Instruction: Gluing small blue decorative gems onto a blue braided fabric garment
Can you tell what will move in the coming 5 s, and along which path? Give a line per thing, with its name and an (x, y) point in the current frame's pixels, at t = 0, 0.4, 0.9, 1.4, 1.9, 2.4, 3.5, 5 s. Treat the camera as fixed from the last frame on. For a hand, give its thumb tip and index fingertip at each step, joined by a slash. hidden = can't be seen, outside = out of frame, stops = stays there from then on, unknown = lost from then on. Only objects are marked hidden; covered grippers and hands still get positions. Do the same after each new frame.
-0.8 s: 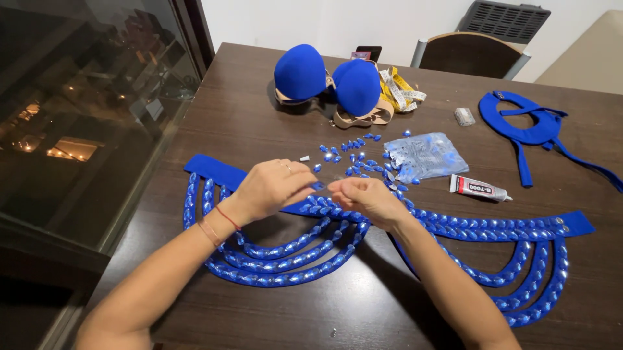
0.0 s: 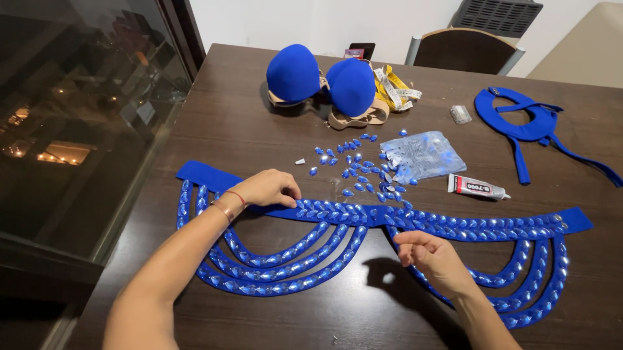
left hand: (295, 207)/(298, 201) (294, 206)/(298, 199) (298, 203)/(299, 201) (298, 203)/(301, 200) (298, 215)/(297, 208) (299, 217)/(301, 210) (363, 254)/(358, 213) (351, 197)/(349, 186)
right hand: (415, 249)/(396, 241) (416, 252)/(396, 240) (415, 251)/(396, 241) (412, 250)/(394, 235) (363, 243)/(364, 238) (356, 263)/(358, 257) (345, 165)/(348, 149) (370, 249)/(371, 250)

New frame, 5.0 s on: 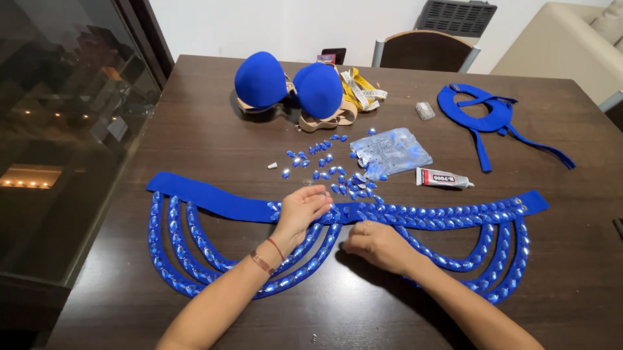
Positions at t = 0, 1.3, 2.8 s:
B-7000 glue tube: (443, 179) (391, 213) (416, 240)
left hand: (326, 197)/(323, 186) (359, 234)/(357, 217) (362, 235)/(362, 219)
right hand: (345, 245)/(347, 246) (382, 210)/(377, 207) (386, 230)/(394, 223)

